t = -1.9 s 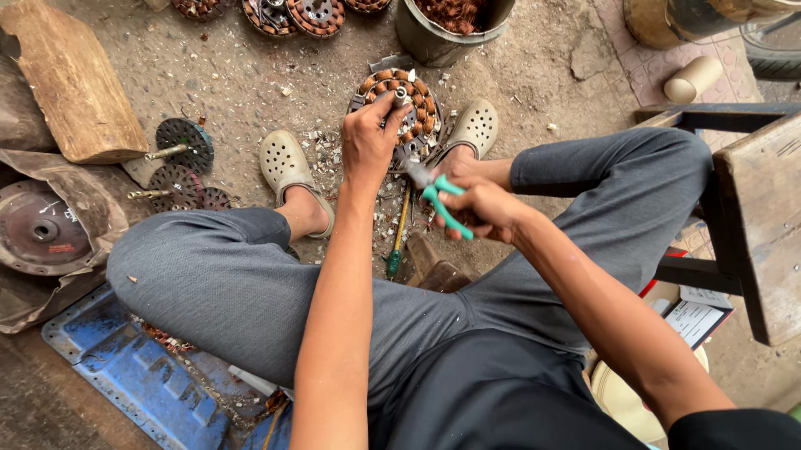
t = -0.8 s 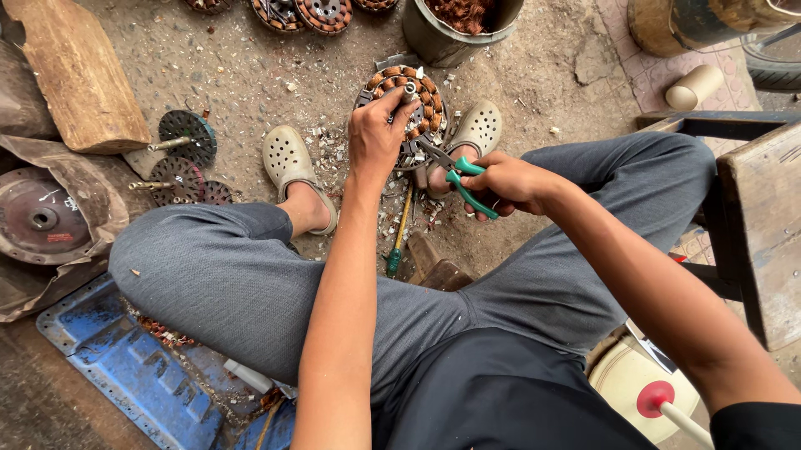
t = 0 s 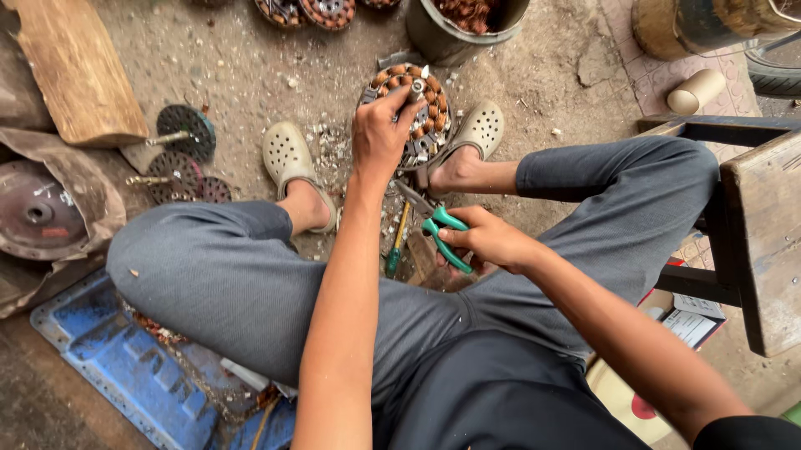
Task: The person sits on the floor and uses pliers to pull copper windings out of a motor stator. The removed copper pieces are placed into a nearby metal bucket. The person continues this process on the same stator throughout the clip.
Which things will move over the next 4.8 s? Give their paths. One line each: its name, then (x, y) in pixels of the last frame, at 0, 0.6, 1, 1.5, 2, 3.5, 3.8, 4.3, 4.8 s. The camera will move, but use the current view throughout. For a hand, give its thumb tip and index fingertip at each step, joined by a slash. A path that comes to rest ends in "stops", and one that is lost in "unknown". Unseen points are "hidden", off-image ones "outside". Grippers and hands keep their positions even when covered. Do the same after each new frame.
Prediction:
green-handled pliers: (433, 220) (449, 181) (462, 160) (459, 155) (456, 163) (444, 223) (441, 223) (441, 225) (437, 233)
copper-wound stator with shaft: (409, 101) (410, 100) (412, 100) (412, 98) (411, 99) (432, 88) (430, 88) (430, 88) (419, 87)
left hand: (423, 100)/(410, 84) (423, 97)/(410, 82) (426, 97)/(416, 85) (426, 98)/(413, 84) (425, 98)/(414, 85) (360, 34)/(395, 44) (360, 35)/(396, 46) (356, 42)/(395, 51) (343, 42)/(381, 50)
right hand: (441, 236)/(433, 237) (457, 195)/(441, 185) (469, 171)/(476, 184) (443, 176)/(488, 169) (461, 176)/(477, 176) (447, 256)/(425, 236) (437, 249)/(425, 243) (439, 254)/(423, 232) (443, 258)/(418, 242)

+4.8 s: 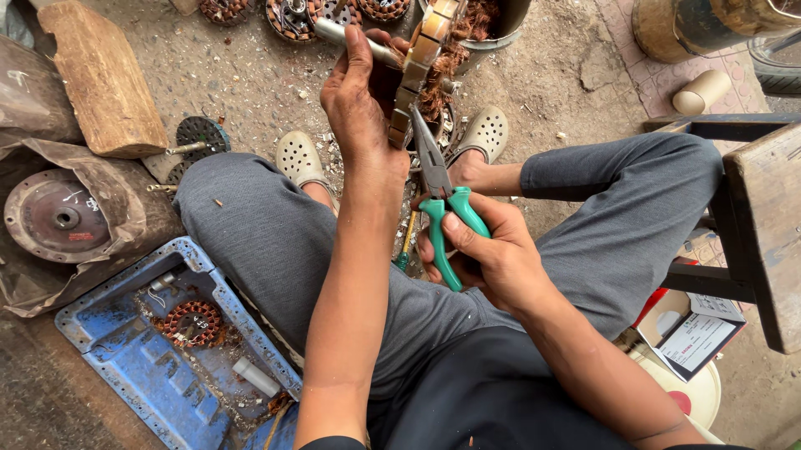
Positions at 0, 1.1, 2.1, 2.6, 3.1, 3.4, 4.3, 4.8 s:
green-handled pliers: (442, 199) (500, 234) (503, 231) (509, 233) (550, 233) (479, 220) (464, 148) (460, 138)
copper-wound stator with shaft: (419, 70) (421, 79) (424, 70) (432, 73) (391, 61) (388, 69) (405, 115) (407, 115)
left hand: (351, 32)/(385, 39) (405, 47)/(406, 42) (465, 101)/(440, 70) (468, 98)/(450, 71) (414, 66)/(395, 44) (399, 48)/(385, 37) (420, 101)/(392, 61) (413, 98)/(395, 72)
right hand: (448, 219)/(425, 210) (510, 259)/(491, 249) (529, 248)/(477, 241) (532, 248)/(484, 238) (565, 266)/(528, 239) (483, 247)/(472, 222) (470, 176)/(459, 135) (466, 165)/(454, 126)

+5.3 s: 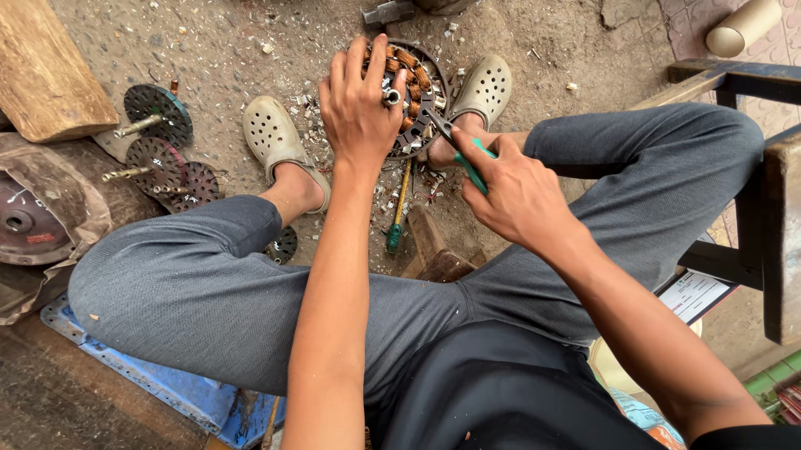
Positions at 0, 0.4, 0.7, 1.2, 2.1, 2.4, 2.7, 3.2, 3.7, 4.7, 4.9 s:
green-handled pliers: (458, 146) (453, 147) (450, 147) (469, 169) (500, 203) (470, 184) (466, 179) (465, 169) (457, 153) (450, 157) (441, 168)
left hand: (400, 70)/(376, 37) (401, 69)/(376, 35) (401, 71)/(376, 37) (400, 71)/(378, 37) (423, 97)/(398, 27) (421, 87)/(383, 32) (420, 85)/(383, 39) (415, 77)/(384, 45) (418, 81)/(392, 48) (412, 71)/(389, 42) (412, 71)/(389, 43)
right hand: (464, 183)/(457, 129) (454, 186)/(450, 133) (448, 183)/(449, 128) (443, 136)/(464, 138) (498, 242)/(483, 213) (472, 217)/(465, 183) (467, 209)/(465, 188) (473, 195)/(467, 183) (479, 176)/(460, 141) (473, 195)/(477, 133) (455, 185)/(458, 161)

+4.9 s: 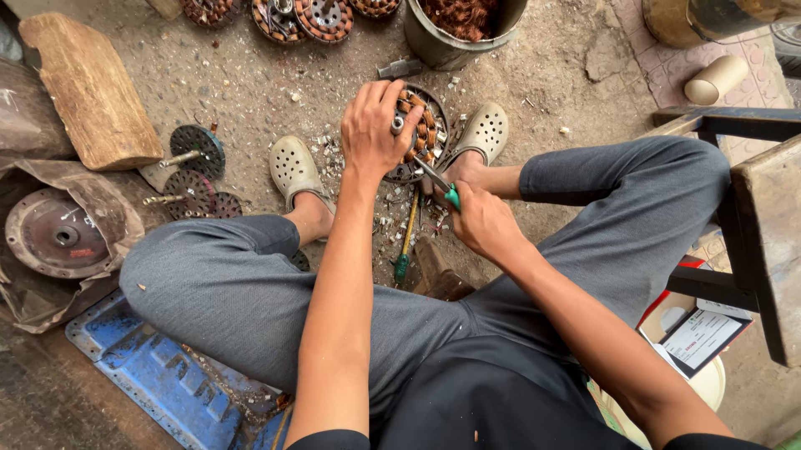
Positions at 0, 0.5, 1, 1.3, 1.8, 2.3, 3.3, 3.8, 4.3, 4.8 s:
green-handled pliers: (446, 189) (445, 190) (452, 179) (451, 183) (444, 197) (447, 188) (456, 177) (440, 194) (458, 164) (458, 181)
left hand: (418, 104)/(398, 84) (418, 100)/(398, 80) (417, 98)/(398, 79) (417, 98)/(398, 81) (421, 99)/(403, 80) (418, 98)/(401, 78) (417, 93)/(400, 78) (417, 93)/(400, 77) (416, 87)/(393, 74) (412, 88)/(394, 76)
right hand: (459, 203)/(461, 182) (443, 200)/(430, 212) (462, 208)/(466, 162) (452, 203)/(459, 199) (449, 198)/(429, 210) (444, 213)/(455, 195) (455, 195)/(458, 194) (439, 202)/(426, 206) (463, 183)/(470, 170) (441, 196)/(456, 201)

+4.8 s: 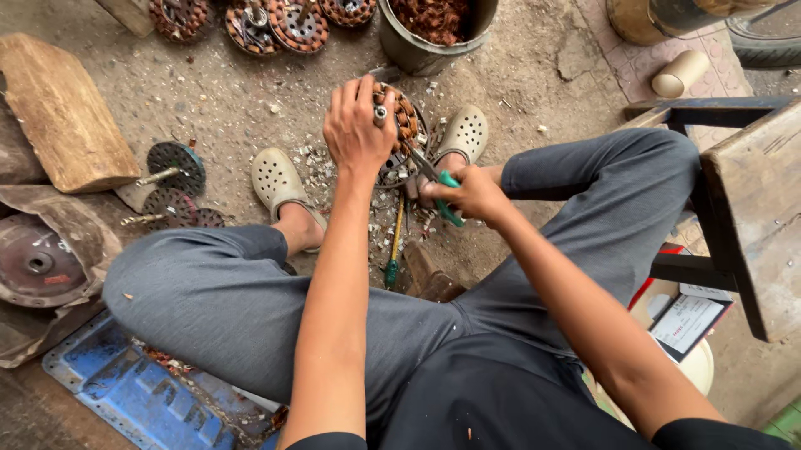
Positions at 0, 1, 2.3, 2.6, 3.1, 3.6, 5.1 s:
green-handled pliers: (439, 180) (425, 184) (513, 55) (482, 58) (476, 132) (438, 205) (444, 167)
copper-wound stator with shaft: (387, 121) (378, 113) (383, 121) (379, 118) (382, 120) (371, 113) (373, 105)
clump of copper wire: hidden (403, 142) outside (458, 22) hidden hidden hidden
left hand: (387, 91)/(369, 80) (381, 91)/(359, 72) (383, 93)/(361, 76) (380, 91)/(359, 72) (385, 92)/(364, 75) (366, 73)/(361, 88) (325, 50)/(381, 47)
right hand: (423, 195)/(438, 200) (419, 198)/(418, 199) (507, 81)/(503, 74) (492, 81)/(501, 49) (483, 173)/(467, 147) (453, 240)/(425, 205) (450, 200)/(443, 128)

